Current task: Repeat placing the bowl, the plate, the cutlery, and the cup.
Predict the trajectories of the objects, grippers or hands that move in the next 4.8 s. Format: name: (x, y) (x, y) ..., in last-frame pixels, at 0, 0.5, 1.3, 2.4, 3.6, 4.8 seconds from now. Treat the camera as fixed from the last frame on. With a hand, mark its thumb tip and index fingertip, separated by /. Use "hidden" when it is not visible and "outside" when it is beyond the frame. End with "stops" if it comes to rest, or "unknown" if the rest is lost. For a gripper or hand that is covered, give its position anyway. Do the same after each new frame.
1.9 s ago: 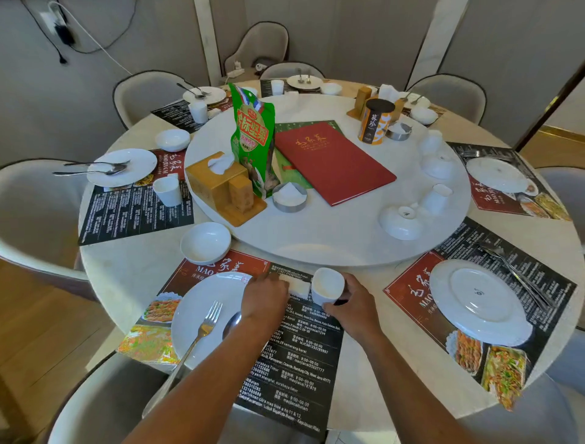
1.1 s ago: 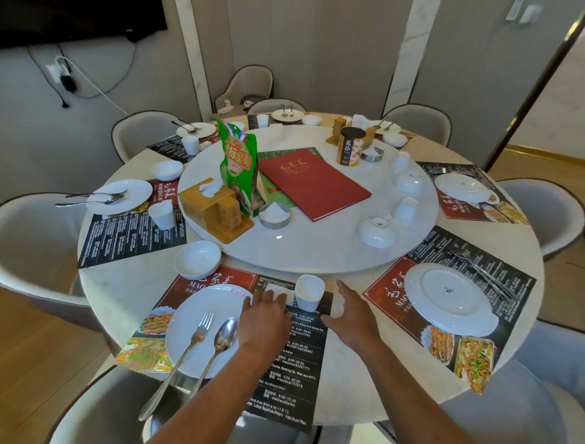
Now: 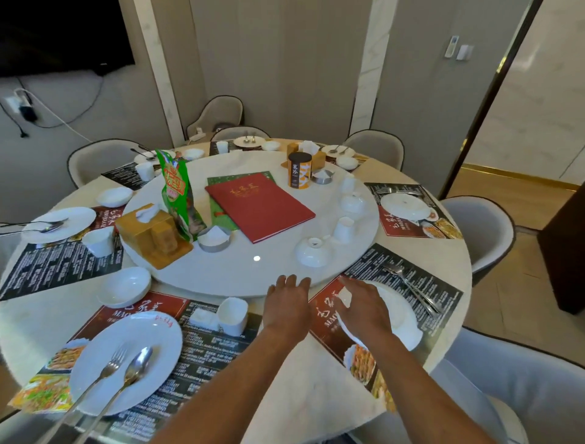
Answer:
small white bowl: (314, 252) (314, 252) (317, 263) (309, 305) stops
white plate with red logo: (386, 311) (386, 311) (386, 311) (386, 311) (377, 314) (408, 315)
left hand: (317, 299)/(308, 273) (334, 275)/(322, 245) (322, 281)/(322, 254) (300, 313)/(294, 310) (393, 342)/(373, 304) (397, 348)/(395, 314)
right hand: (335, 295)/(342, 275) (339, 270)/(341, 259) (343, 271)/(342, 262) (353, 321)/(357, 299) (399, 310)/(414, 315) (434, 301)/(426, 296)

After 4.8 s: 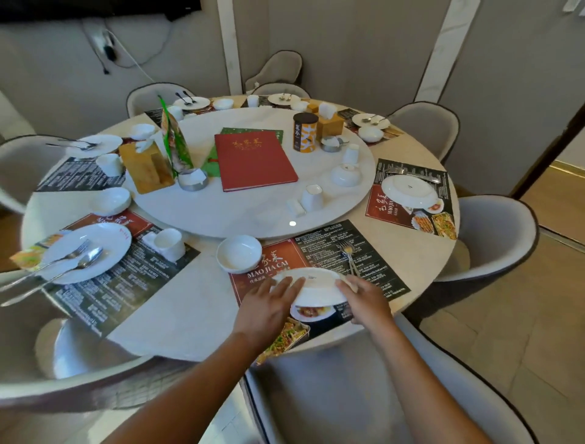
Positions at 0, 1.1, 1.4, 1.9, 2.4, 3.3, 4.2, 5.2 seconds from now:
white plate with red logo: (313, 287) (309, 291) (310, 295) (302, 298) stops
metal fork: (351, 263) (351, 263) (351, 263) (351, 263) (351, 263) (351, 261) (299, 301) (310, 328)
left hand: (283, 311)/(294, 281) (277, 264)/(281, 250) (271, 285)/(274, 265) (261, 296)/(263, 276) (269, 293)/(263, 275) (356, 275)/(353, 273) (299, 315)/(304, 319) (281, 325)/(282, 341)
right hand: (337, 279)/(341, 276) (341, 273)/(340, 283) (343, 281)/(342, 290) (335, 290)/(333, 289) (342, 285)/(340, 276) (389, 300)/(376, 279) (338, 299)/(338, 293) (354, 282)/(357, 287)

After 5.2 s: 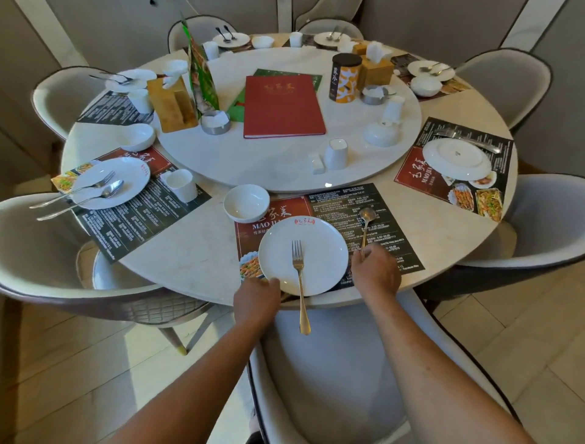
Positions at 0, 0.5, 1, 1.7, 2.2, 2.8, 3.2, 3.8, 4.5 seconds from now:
metal spoon: (365, 236) (365, 231) (347, 255) (318, 282) stops
left hand: (273, 280)/(271, 295) (265, 260)/(258, 256) (266, 259)/(257, 256) (270, 268)/(257, 256) (277, 277)/(264, 260) (327, 266)/(316, 239) (375, 246)/(352, 226) (388, 208)/(368, 197) (329, 164)/(319, 165)
right hand: (359, 251)/(361, 256) (363, 243)/(363, 248) (354, 274)/(347, 265) (319, 299)/(318, 292) (340, 282)/(341, 274) (357, 258)/(358, 235) (393, 237)/(384, 217) (399, 213)/(389, 198) (355, 180)/(347, 178)

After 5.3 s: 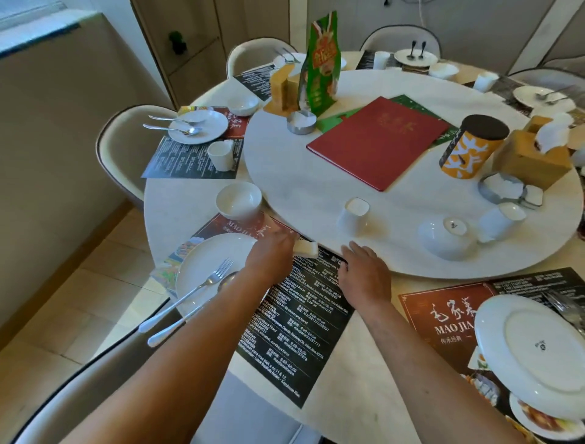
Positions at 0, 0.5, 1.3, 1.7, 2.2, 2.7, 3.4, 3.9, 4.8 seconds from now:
white chopstick rest: (304, 248) (308, 261) (307, 256) (301, 253) stops
small white cup: (354, 216) (354, 216) (354, 216) (354, 217) (355, 255) (336, 268) (331, 264) stops
left hand: (286, 250)/(296, 234) (289, 257)/(305, 242) (287, 252)/(301, 233) (315, 281)/(309, 254) (313, 313)/(305, 283) (313, 317)/(304, 285) (312, 319)/(305, 285) (325, 338)/(316, 296) (496, 333)/(490, 290)
right hand: (345, 262)/(345, 247) (351, 269)/(350, 247) (353, 269)/(351, 249) (350, 230)/(362, 192) (342, 258)/(362, 249) (324, 285)/(347, 262) (319, 283)/(350, 250) (348, 331)/(364, 300) (531, 336)/(532, 308)

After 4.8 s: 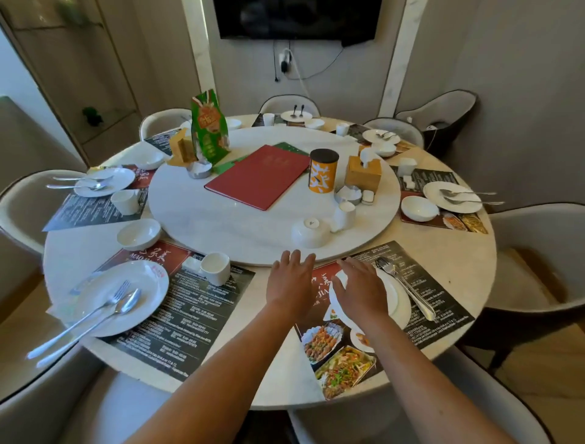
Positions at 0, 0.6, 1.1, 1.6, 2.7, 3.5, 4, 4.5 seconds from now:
small white bowl: (311, 232) (309, 228) (308, 243) (306, 260) (299, 282) stops
white plate with red logo: (375, 298) (375, 298) (375, 298) (375, 298) (375, 298) (369, 299) (368, 302) (373, 319)
left hand: (316, 279)/(311, 253) (324, 263)/(319, 222) (307, 266)/(314, 242) (288, 251)/(289, 242) (278, 277)/(274, 277) (371, 324)/(354, 289) (368, 344)/(360, 298) (357, 349)/(358, 313)
right hand: (336, 276)/(340, 260) (333, 253)/(333, 246) (333, 258)/(331, 248) (329, 293)/(335, 273) (332, 302)/(342, 278) (388, 310)/(405, 308) (389, 304)/(405, 315) (397, 318)/(416, 321)

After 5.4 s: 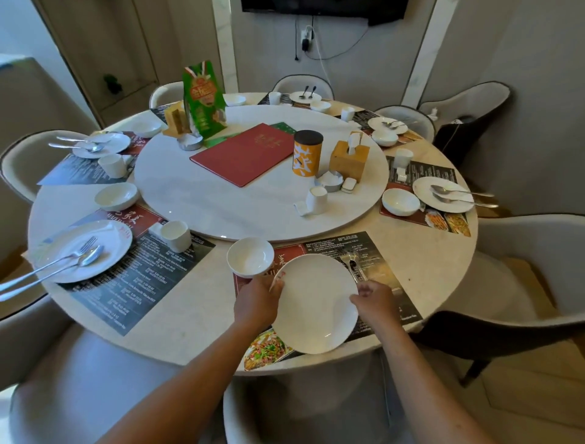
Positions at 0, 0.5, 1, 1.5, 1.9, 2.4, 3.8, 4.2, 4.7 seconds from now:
metal fork: (353, 271) (353, 271) (353, 271) (353, 271) (353, 271) (360, 267) (317, 322) (319, 330) (320, 333)
left hand: (281, 278)/(281, 288) (271, 300)/(285, 287) (273, 305)/(278, 282) (271, 310)/(271, 289) (274, 309)/(271, 300) (274, 316)/(271, 306) (276, 320)/(272, 303) (277, 316)/(271, 302) (276, 310)/(276, 304)
right hand: (351, 300)/(351, 292) (353, 311)/(354, 310) (354, 314)/(363, 295) (357, 313)/(355, 296) (364, 283)/(364, 284) (365, 278)/(364, 285) (328, 336)/(333, 337) (320, 324)/(335, 335) (365, 278)/(366, 282)

